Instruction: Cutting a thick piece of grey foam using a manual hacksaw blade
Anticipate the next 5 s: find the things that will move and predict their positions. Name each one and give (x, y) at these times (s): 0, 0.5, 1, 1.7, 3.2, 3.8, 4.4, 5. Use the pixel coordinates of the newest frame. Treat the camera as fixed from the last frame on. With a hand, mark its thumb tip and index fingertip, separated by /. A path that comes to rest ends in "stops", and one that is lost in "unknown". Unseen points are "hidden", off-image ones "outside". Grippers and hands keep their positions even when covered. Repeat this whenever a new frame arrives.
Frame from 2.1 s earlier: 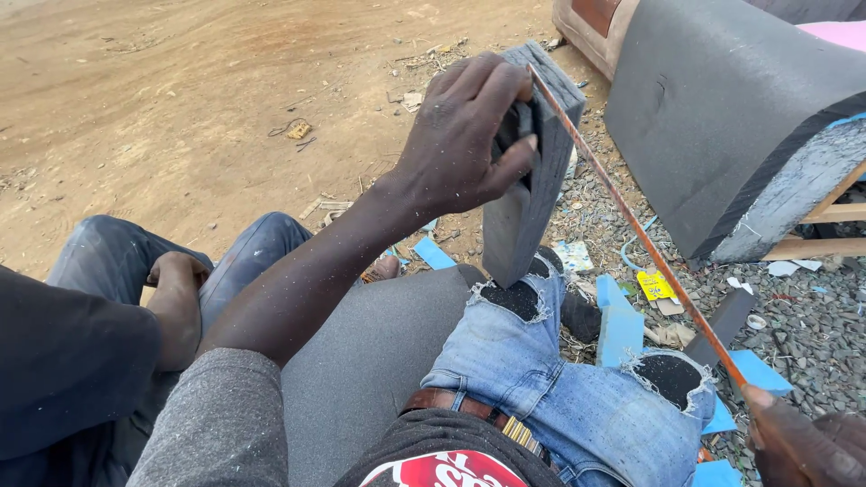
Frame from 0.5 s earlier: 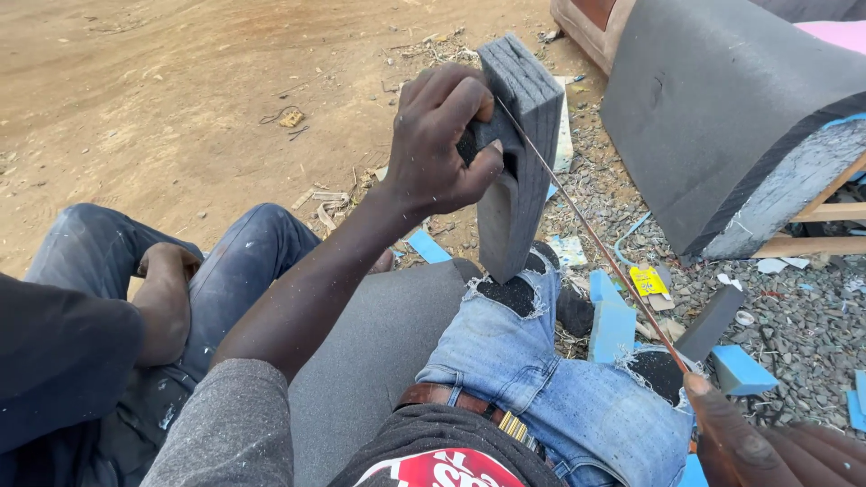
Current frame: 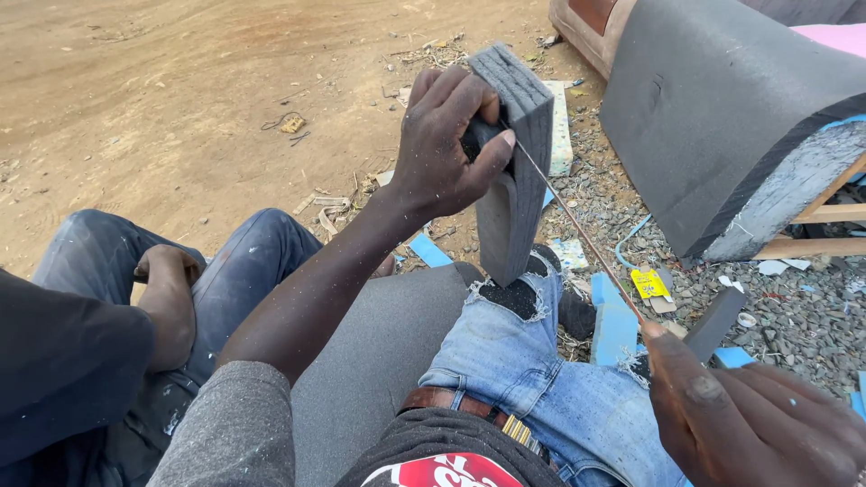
grey foam block: (518, 165) (548, 172) (537, 164) (530, 163) (521, 169) (533, 167) (511, 162) (545, 166)
orange hacksaw blade: (562, 203) (526, 112) (553, 165) (558, 193) (544, 195) (500, 140) (544, 211) (523, 167)
left hand: (505, 139)/(485, 126) (536, 172)/(551, 118) (504, 178)/(541, 98) (529, 184)/(526, 124) (496, 217)/(521, 125) (496, 215)/(535, 117) (464, 203)/(500, 119) (523, 216)/(524, 156)
right hand: (649, 390)/(646, 330) (603, 222)/(607, 241) (654, 311)/(637, 280) (671, 353)/(649, 311) (644, 320)/(638, 304) (591, 241)/(572, 219) (655, 383)/(642, 333) (621, 263)/(589, 237)

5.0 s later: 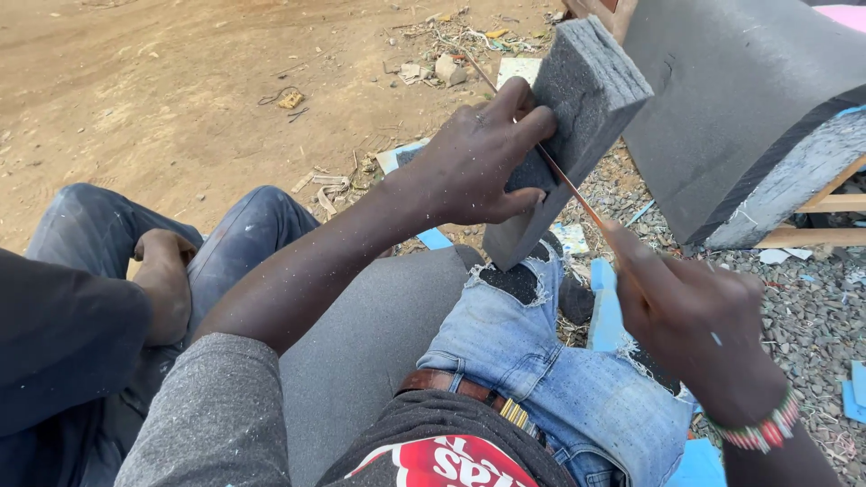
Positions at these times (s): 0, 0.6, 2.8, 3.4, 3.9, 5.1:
grey foam block: (562, 145) (541, 140) (542, 146) (561, 155) (568, 165) (574, 159)
orange hacksaw blade: (539, 145) (536, 163) (697, 196) (612, 148) (600, 151) (579, 125)
left hand: (536, 197)/(540, 133) (505, 189)/(528, 112) (528, 187)/(550, 58) (554, 194)/(558, 111) (575, 189)/(578, 107) (545, 150)/(597, 108)
right hand: (636, 249)/(605, 220) (631, 288)/(614, 260) (807, 376)/(796, 392) (744, 313)/(735, 278) (699, 308)/(689, 271) (649, 293)/(637, 264)

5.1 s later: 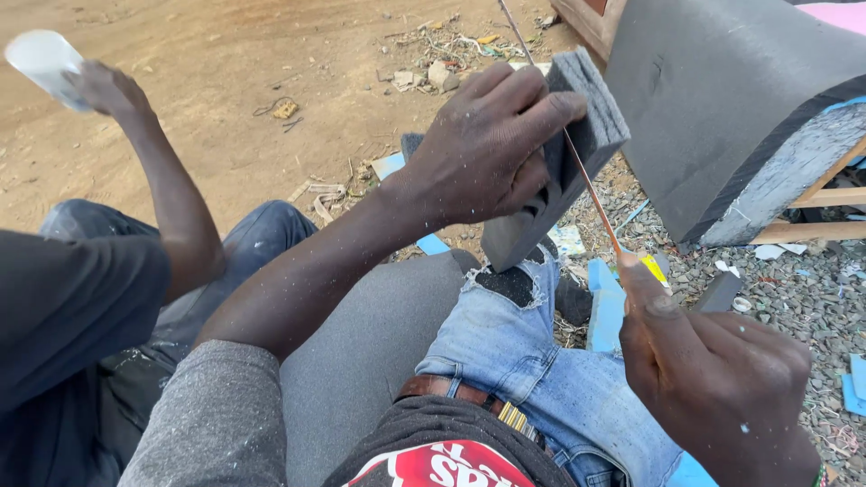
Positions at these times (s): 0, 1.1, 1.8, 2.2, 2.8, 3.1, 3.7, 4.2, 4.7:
grey foam block: (558, 162) (523, 152) (520, 149) (540, 152) (538, 149) (556, 150) (546, 146) (538, 146) (558, 145)
orange hacksaw blade: (562, 129) (520, 135) (517, 128) (500, 89) (553, 181) (523, 120) (546, 179) (538, 195) (534, 145)
left hand: (529, 154)/(577, 112) (474, 136)/(529, 87) (494, 138)/(506, 120) (499, 153)/(528, 126) (483, 168)/(547, 110) (491, 180)/(563, 119) (483, 187)/(546, 115) (547, 211)/(507, 130) (525, 201)/(554, 110)
right hand: (637, 291)/(623, 263) (603, 279)/(592, 249) (596, 257)/(564, 222) (567, 210)/(545, 178) (644, 343)/(630, 311) (599, 236)/(583, 207) (627, 310)/(614, 279) (624, 340)/(616, 309) (609, 261)/(588, 236)

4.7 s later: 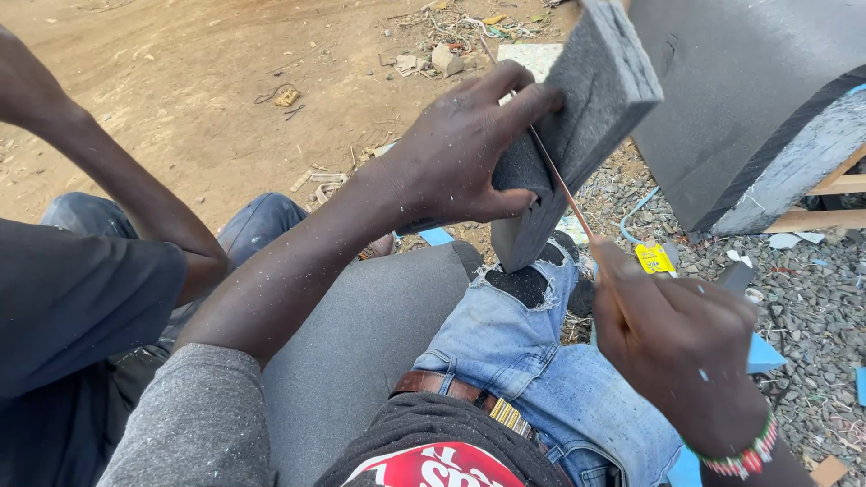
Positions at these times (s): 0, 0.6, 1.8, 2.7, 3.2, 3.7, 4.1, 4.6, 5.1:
grey foam block: (564, 139) (563, 136) (532, 140) (542, 143) (552, 137) (564, 150) (577, 154) (536, 141) (550, 141)
orange hacksaw blade: (537, 139) (529, 133) (508, 143) (591, 263) (645, 240) (690, 221) (628, 149) (599, 159) (573, 109)
left hand: (527, 200)/(560, 101) (523, 198)/(554, 94) (506, 206)/(524, 141) (530, 165)/(579, 39) (545, 158)/(576, 46) (596, 142)/(579, 68) (617, 161)/(595, 106) (542, 98)/(521, 63) (546, 124)/(562, 74)
right hand: (617, 265)/(595, 239) (593, 259)/(579, 226) (572, 240)/(561, 217) (691, 433)/(664, 390) unknown

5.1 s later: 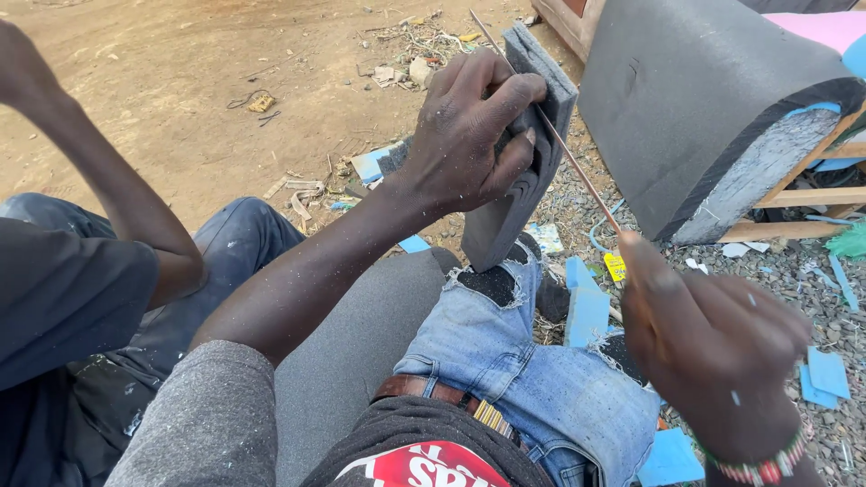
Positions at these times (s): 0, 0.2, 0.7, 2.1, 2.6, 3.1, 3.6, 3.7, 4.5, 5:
grey foam block: (528, 153) (519, 152) (512, 145) (510, 148) (500, 143) (524, 146) (505, 143) (502, 142) (518, 144) (533, 151)
orange hacksaw blade: (548, 124) (526, 98) (568, 174) (495, 78) (528, 148) (507, 97) (530, 166) (541, 180) (509, 143) (528, 156)
left hand: (524, 137)/(538, 92) (503, 120)/(523, 76) (495, 116)/(524, 73) (503, 128)/(516, 100) (477, 125)/(511, 86) (498, 153)/(541, 105) (465, 144)/(513, 86) (465, 145)/(509, 82) (476, 154)/(524, 87) (491, 168)/(545, 107)
right hand: (630, 256)/(623, 239) (630, 225)/(607, 200) (651, 334)/(643, 300) (564, 187)/(550, 162) (618, 281)/(603, 252) (601, 211)/(575, 185) (625, 302)/(609, 275) (640, 318)/(625, 290) (594, 270)/(578, 237) (607, 282)/(589, 259)

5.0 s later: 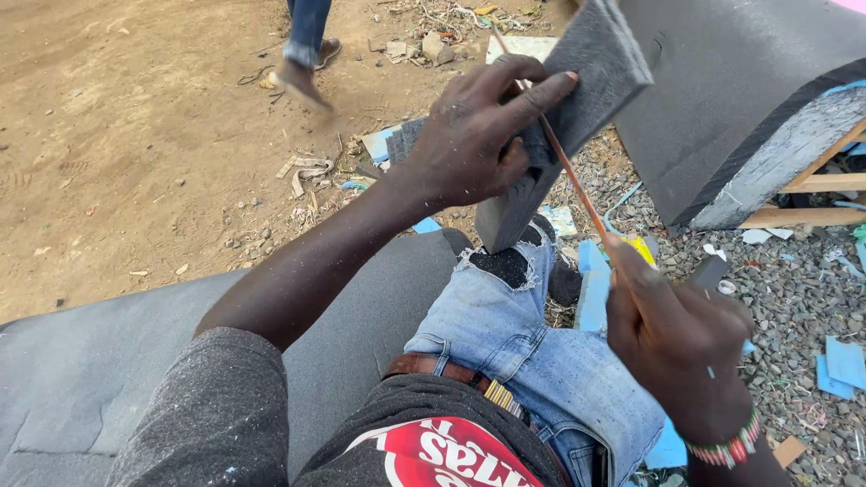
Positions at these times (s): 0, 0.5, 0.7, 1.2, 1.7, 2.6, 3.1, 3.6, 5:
grey foam block: (555, 126) (544, 130) (530, 124) (528, 118) (566, 120) (564, 131) (572, 143) (591, 160) (559, 142)
orange hacksaw blade: (549, 131) (533, 106) (539, 132) (685, 242) (744, 213) (684, 202) (657, 181) (632, 71) (618, 123)
left hand: (509, 145)/(570, 78) (508, 130)/(574, 72) (504, 119)/(560, 51) (490, 125)/(561, 22) (524, 132)/(598, 29) (594, 107)/(580, 46) (586, 97)/(584, 74) (619, 115)/(627, 100) (603, 89)/(588, 85)
right hand: (628, 266)/(610, 242) (579, 233)/(571, 201) (602, 284)/(586, 252) (744, 435)/(743, 436) (794, 420)/(814, 443) (792, 399)/(748, 400) (732, 403)/(764, 356) (693, 218)/(688, 195) (679, 279)/(685, 264)

